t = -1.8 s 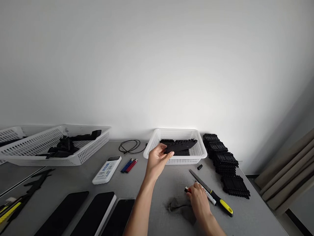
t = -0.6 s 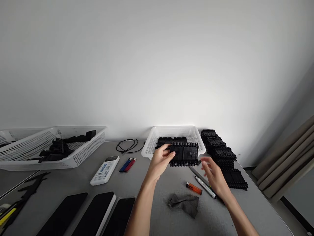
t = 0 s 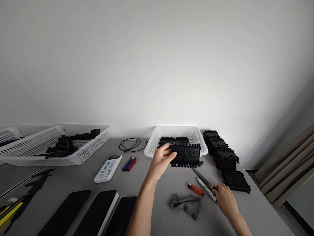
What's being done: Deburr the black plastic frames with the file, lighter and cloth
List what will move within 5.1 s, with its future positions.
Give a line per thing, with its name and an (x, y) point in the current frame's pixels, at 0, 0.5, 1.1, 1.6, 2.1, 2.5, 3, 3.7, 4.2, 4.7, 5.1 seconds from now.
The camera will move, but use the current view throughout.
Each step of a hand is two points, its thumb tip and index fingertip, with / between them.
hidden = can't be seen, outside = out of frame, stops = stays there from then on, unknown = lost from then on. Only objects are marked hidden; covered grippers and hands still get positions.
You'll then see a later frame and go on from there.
black plastic frame: (185, 155) (179, 150) (180, 151) (180, 150) (180, 151) (181, 151) (181, 152) (182, 151) (179, 150) (179, 150) (181, 147)
metal file with black and yellow handle: (212, 188) (217, 175) (188, 151) (198, 144) (200, 144) (198, 146) (203, 144) (204, 146) (204, 145) (206, 143) (202, 140)
left hand: (177, 152)/(176, 146) (173, 148)/(171, 143) (175, 148)/(173, 145) (175, 147)/(170, 142) (175, 148)/(170, 142) (176, 149)/(171, 143) (175, 149)/(171, 143) (177, 148)/(173, 143) (174, 148)/(170, 143) stops
right hand: (216, 191)/(216, 192) (220, 181)/(219, 182) (190, 151)/(197, 158) (199, 146)/(205, 154) (201, 147)/(207, 155) (199, 148)/(206, 156) (203, 146)/(209, 155) (203, 148)/(209, 156) (204, 147)/(210, 154) (204, 145)/(209, 154) (197, 146)/(196, 149)

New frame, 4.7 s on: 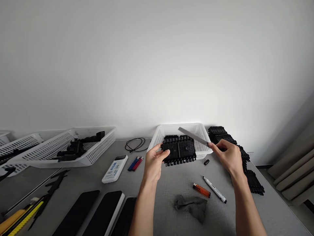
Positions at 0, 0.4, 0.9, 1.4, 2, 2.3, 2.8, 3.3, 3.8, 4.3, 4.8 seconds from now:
black plastic frame: (179, 151) (181, 148) (183, 153) (181, 153) (178, 151) (177, 150) (177, 149) (186, 152) (183, 150) (181, 150) (181, 151)
metal file with black and yellow handle: (208, 144) (202, 141) (200, 142) (188, 151) (200, 145) (199, 145) (202, 143) (204, 142) (191, 152) (195, 150) (195, 151)
left hand: (173, 150)/(169, 145) (177, 152)/(170, 146) (182, 149)/(179, 144) (181, 149)/(173, 144) (178, 149)/(170, 146) (177, 149)/(169, 146) (176, 148)/(166, 145) (181, 150)/(178, 146) (180, 150)/(176, 144) (178, 150)/(174, 144) (178, 150)/(173, 144)
right hand: (207, 145)/(214, 153) (199, 147)/(199, 149) (198, 147)/(199, 153) (190, 151)/(193, 160) (199, 146)/(202, 154) (199, 146)/(202, 155) (200, 145)/(202, 155) (196, 147)/(200, 152) (192, 150)/(202, 159) (195, 150)/(207, 159) (197, 150)/(210, 159)

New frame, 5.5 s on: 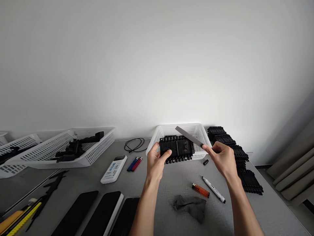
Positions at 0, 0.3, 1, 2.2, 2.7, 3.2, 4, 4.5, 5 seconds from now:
black plastic frame: (177, 150) (176, 149) (180, 150) (189, 159) (183, 155) (182, 154) (180, 148) (182, 157) (186, 153)
metal file with black and yellow handle: (202, 146) (206, 144) (198, 148) (203, 143) (190, 152) (195, 148) (203, 144) (200, 148) (206, 150)
left hand: (174, 150)/(168, 144) (173, 149)/(167, 144) (177, 150)/(171, 144) (188, 156)/(188, 152) (184, 152)/(179, 144) (183, 152)/(175, 144) (178, 148)/(173, 144) (174, 148)/(175, 144) (181, 151)/(176, 140)
right hand: (203, 146)/(215, 157) (205, 145)/(216, 156) (201, 147)/(214, 157) (197, 149)/(200, 152) (191, 152)/(198, 159) (195, 148)/(201, 158) (201, 145)/(204, 154) (193, 151)/(198, 158) (201, 150)/(204, 149)

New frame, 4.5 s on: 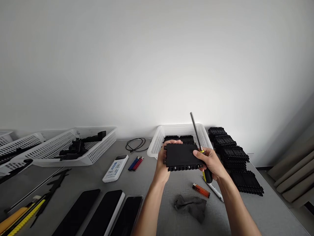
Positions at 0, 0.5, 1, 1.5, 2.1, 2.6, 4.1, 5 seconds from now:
black plastic frame: (183, 157) (186, 153) (184, 152) (184, 151) (180, 145) (183, 144) (178, 148) (177, 147)
metal file with black and yellow handle: (201, 148) (206, 151) (175, 193) (193, 161) (201, 146) (196, 157) (210, 157) (214, 155)
left hand: (175, 148)/(176, 144) (181, 151)/(177, 140) (178, 150)/(175, 139) (179, 150)/(175, 139) (176, 147)/(175, 142) (178, 151)/(177, 139) (173, 148)/(171, 140) (174, 148)/(171, 144)
right hand: (194, 151)/(198, 158) (201, 150)/(205, 149) outside/(184, 171) unknown

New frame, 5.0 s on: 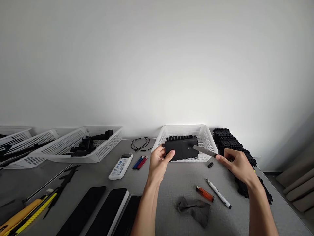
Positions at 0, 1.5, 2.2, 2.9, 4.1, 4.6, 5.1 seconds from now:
black plastic frame: (181, 148) (180, 155) (176, 155) (176, 156) (182, 152) (186, 154) (187, 155)
metal file with black and yellow handle: (219, 157) (204, 159) (208, 163) (202, 165) (205, 158) (211, 162) (214, 164)
left hand: (178, 149)/(175, 145) (180, 155)/(169, 148) (175, 156)/(162, 148) (175, 157)/(162, 148) (182, 151)/(175, 142) (181, 155)/(176, 149) (182, 157)/(178, 153)
right hand: (215, 156)/(227, 164) (201, 157)/(205, 166) (202, 161)/(209, 172) (198, 162)/(206, 172) (194, 158)/(196, 149) (203, 157)/(217, 167) (205, 158)/(219, 168)

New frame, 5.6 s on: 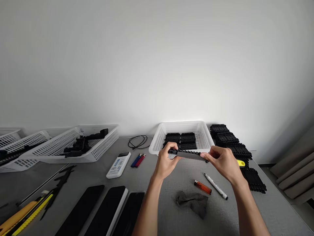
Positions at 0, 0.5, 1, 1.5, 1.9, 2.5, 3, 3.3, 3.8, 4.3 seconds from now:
black plastic frame: (185, 153) (183, 152) (187, 147) (181, 148) (172, 151) stops
metal file with black and yellow handle: (210, 159) (215, 148) (208, 152) (204, 158) (204, 166) (231, 188) (222, 187) (213, 183) (207, 184) (207, 184)
gray cloth: (192, 203) (192, 203) (192, 203) (192, 203) (192, 203) (192, 203) (192, 203) (192, 203) (192, 203) (198, 171)
left hand: (181, 153)/(176, 150) (180, 152)/(174, 155) (179, 147)/(172, 132) (160, 145)/(179, 136) (153, 140)/(171, 138) (157, 140)/(174, 137) unknown
right hand: (201, 153)/(214, 161) (214, 142)/(213, 152) (198, 146)/(202, 149) (190, 149)/(193, 149) (203, 159)/(200, 154) (225, 183)/(220, 174) (216, 182)/(212, 175) (210, 182)/(203, 176) (197, 191)/(191, 183) (193, 175)/(190, 171)

